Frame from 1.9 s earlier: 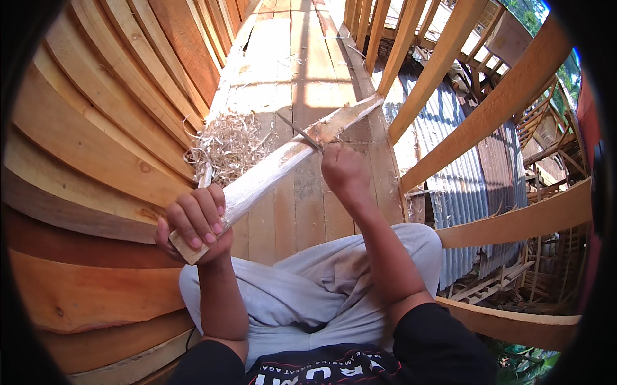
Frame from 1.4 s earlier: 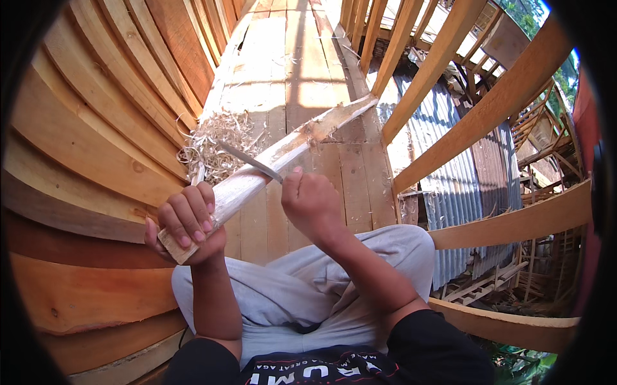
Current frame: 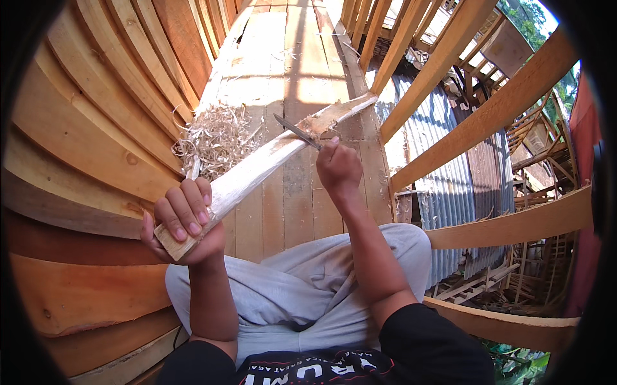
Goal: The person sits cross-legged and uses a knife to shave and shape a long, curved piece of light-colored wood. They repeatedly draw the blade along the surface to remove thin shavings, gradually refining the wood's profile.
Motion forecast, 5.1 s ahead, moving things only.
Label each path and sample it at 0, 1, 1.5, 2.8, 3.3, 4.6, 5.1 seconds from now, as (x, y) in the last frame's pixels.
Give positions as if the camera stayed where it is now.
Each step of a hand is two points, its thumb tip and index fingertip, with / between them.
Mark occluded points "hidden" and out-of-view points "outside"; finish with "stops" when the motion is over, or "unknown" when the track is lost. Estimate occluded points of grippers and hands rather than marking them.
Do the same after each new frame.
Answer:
long curved piece of pale wood: (274, 155) (264, 157) (259, 158) (262, 151) (265, 152) stops
carving knife: (306, 138) (303, 133) (273, 153) (280, 139) (292, 134) (301, 128) (304, 123)
right hand: (317, 148)/(311, 174) (318, 149)/(322, 167) (300, 156)/(305, 169) (294, 156)/(304, 174) (307, 152)/(309, 163) (317, 140)/(322, 150) (312, 131)/(323, 162)

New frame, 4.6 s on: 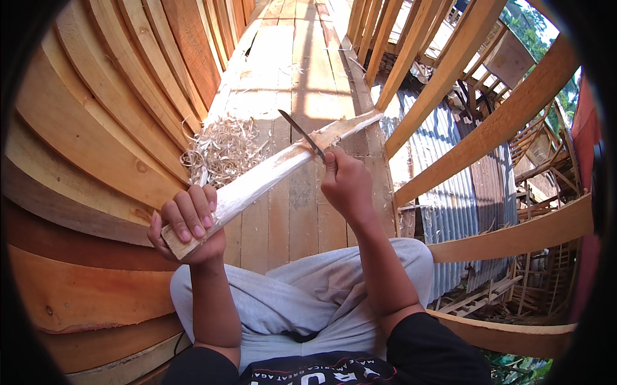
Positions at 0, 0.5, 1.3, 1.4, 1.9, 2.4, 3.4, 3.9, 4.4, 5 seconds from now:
long curved piece of pale wood: (281, 166) (283, 166) (260, 174) (254, 179) (243, 182) (278, 181) (286, 185) (307, 193) (297, 181) (283, 183)
carving knife: (311, 143) (315, 138) (381, 60) (267, 64) (318, 142) (269, 189) (294, 169) (271, 198) (267, 200) (258, 193)
left hand: (153, 211)/(183, 240) (154, 214)/(186, 242) (157, 208)/(191, 233) (159, 208)/(191, 233) (159, 207)/(190, 230) (157, 227)/(195, 251) (147, 225)/(184, 261) (168, 243)/(205, 280) (156, 228)/(186, 263) (154, 220)/(180, 256)
right hand: (327, 155)/(331, 165) (322, 146)/(332, 177) (338, 71)/(338, 96) (267, 82)/(290, 93) (318, 146)/(316, 150) (297, 183)/(299, 211) (312, 177)/(313, 203) (322, 188)/(322, 212) (307, 191)/(309, 212) (298, 192)/(300, 211)

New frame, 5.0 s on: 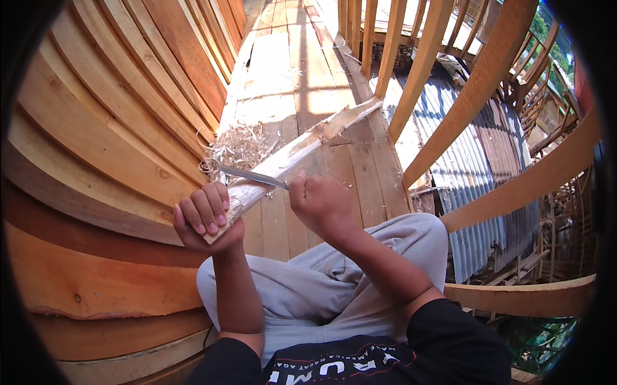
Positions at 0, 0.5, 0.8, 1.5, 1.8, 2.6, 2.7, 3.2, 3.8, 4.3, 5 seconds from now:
long curved piece of pale wood: (283, 162) (299, 161) (304, 162) (306, 159) (298, 157) (303, 159) (299, 162) (299, 159) (292, 158) (287, 151) (305, 151)
carving knife: (268, 180) (325, 138) (325, 139) (328, 136) (312, 140) (316, 140) (281, 166) (325, 135) (282, 181) (312, 136) (320, 139)
left hand: (177, 203)/(200, 233) (183, 210)/(210, 242) (182, 212)/(212, 243) (185, 220)/(212, 239) (185, 217)/(202, 235) (189, 221)/(208, 240) (189, 224)/(207, 243) (190, 217)/(208, 238) (185, 212)/(202, 235) (178, 208)/(192, 222) (198, 228)/(222, 247)
right hand: (303, 175)/(309, 194) (343, 145)/(340, 165) (343, 145)/(341, 165) (342, 147)/(339, 168) (335, 147)/(334, 168) (336, 148)/(333, 171) (319, 161)/(319, 185) (338, 143)/(334, 164) (320, 162)/(321, 186) (326, 150)/(328, 171) (333, 149)/(341, 162)

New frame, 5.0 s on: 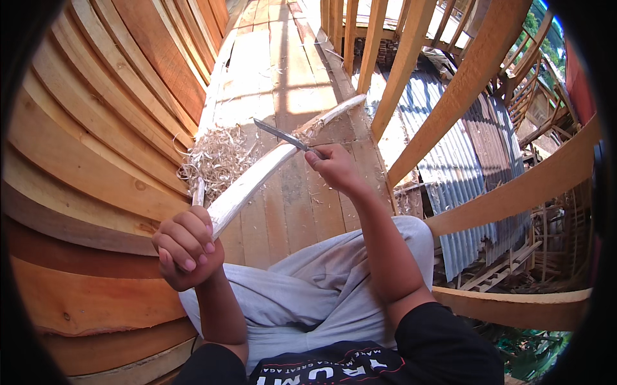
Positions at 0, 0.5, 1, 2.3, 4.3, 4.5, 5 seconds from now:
long curved piece of pale wood: (268, 164) (264, 163) (258, 163) (266, 164) (228, 183) (221, 191) (189, 212)
carving knife: (294, 142) (272, 156) (276, 143) (300, 133) (301, 138) (292, 144) (269, 163)
left hand: (163, 251)/(189, 269) (151, 235)/(173, 253) (152, 228)/(169, 248) (143, 227)/(161, 244) (88, 276)/(112, 274) (84, 298)/(89, 277) (160, 238)/(169, 217)
right hand: (307, 153)/(317, 167) (299, 149)/(301, 176) (297, 150)/(302, 171) (321, 137)/(317, 160) (302, 152)/(312, 140) (297, 163)/(306, 142) (275, 179)/(285, 158)

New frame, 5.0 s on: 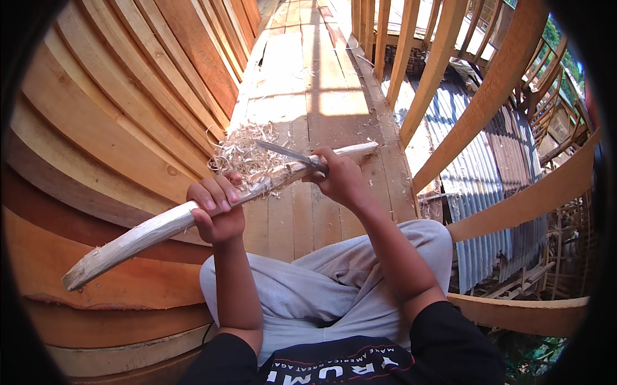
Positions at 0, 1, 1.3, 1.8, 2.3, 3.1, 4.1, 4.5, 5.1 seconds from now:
carving knife: (303, 159) (326, 156) (335, 159) (292, 163) (312, 155) (312, 151) (289, 162) (300, 159) (350, 158)
left hand: (196, 217)/(206, 198) (197, 213)/(202, 220) (192, 211)/(197, 215) (174, 226)/(180, 229) (167, 206)/(174, 216) (166, 205)/(173, 215) (166, 214)/(174, 219) (175, 225)/(177, 227) (185, 234)/(184, 235)
right hand: (307, 175)/(319, 155) (343, 160)/(345, 176) (346, 155)/(348, 170) (327, 158)/(332, 175) (331, 155)/(333, 173) (327, 155)/(329, 174) (321, 157)/(325, 174) (327, 155)/(335, 172) (352, 156)/(356, 169)

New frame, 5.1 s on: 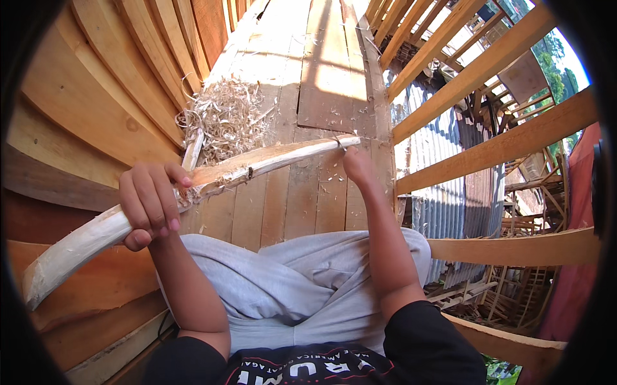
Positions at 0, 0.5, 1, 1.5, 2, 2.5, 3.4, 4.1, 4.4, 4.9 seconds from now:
long curved piece of pale wood: (198, 184) (191, 190) (190, 185) (185, 174) (184, 173) (189, 182) (193, 187) (188, 185) stops
carving knife: (341, 146) (331, 149) (323, 148) (276, 142) (314, 139) (315, 145) (294, 147) (312, 145) (319, 145) (294, 144)
left hand: (147, 237)/(144, 234) (148, 245)/(145, 239) (144, 234)/(144, 230) (125, 190)/(133, 197) (129, 195)/(136, 200) (142, 216)/(145, 217) (152, 235)/(148, 233) (146, 224)/(147, 223) stops
right hand: (347, 145)/(344, 160) (342, 149)/(342, 164) (340, 148)/(339, 164) (305, 144)/(305, 164) (331, 140)/(328, 156) (325, 140)/(324, 155) (324, 150)/(325, 168) (326, 146)/(325, 166) (332, 140)/(329, 159) (319, 145)/(320, 167)

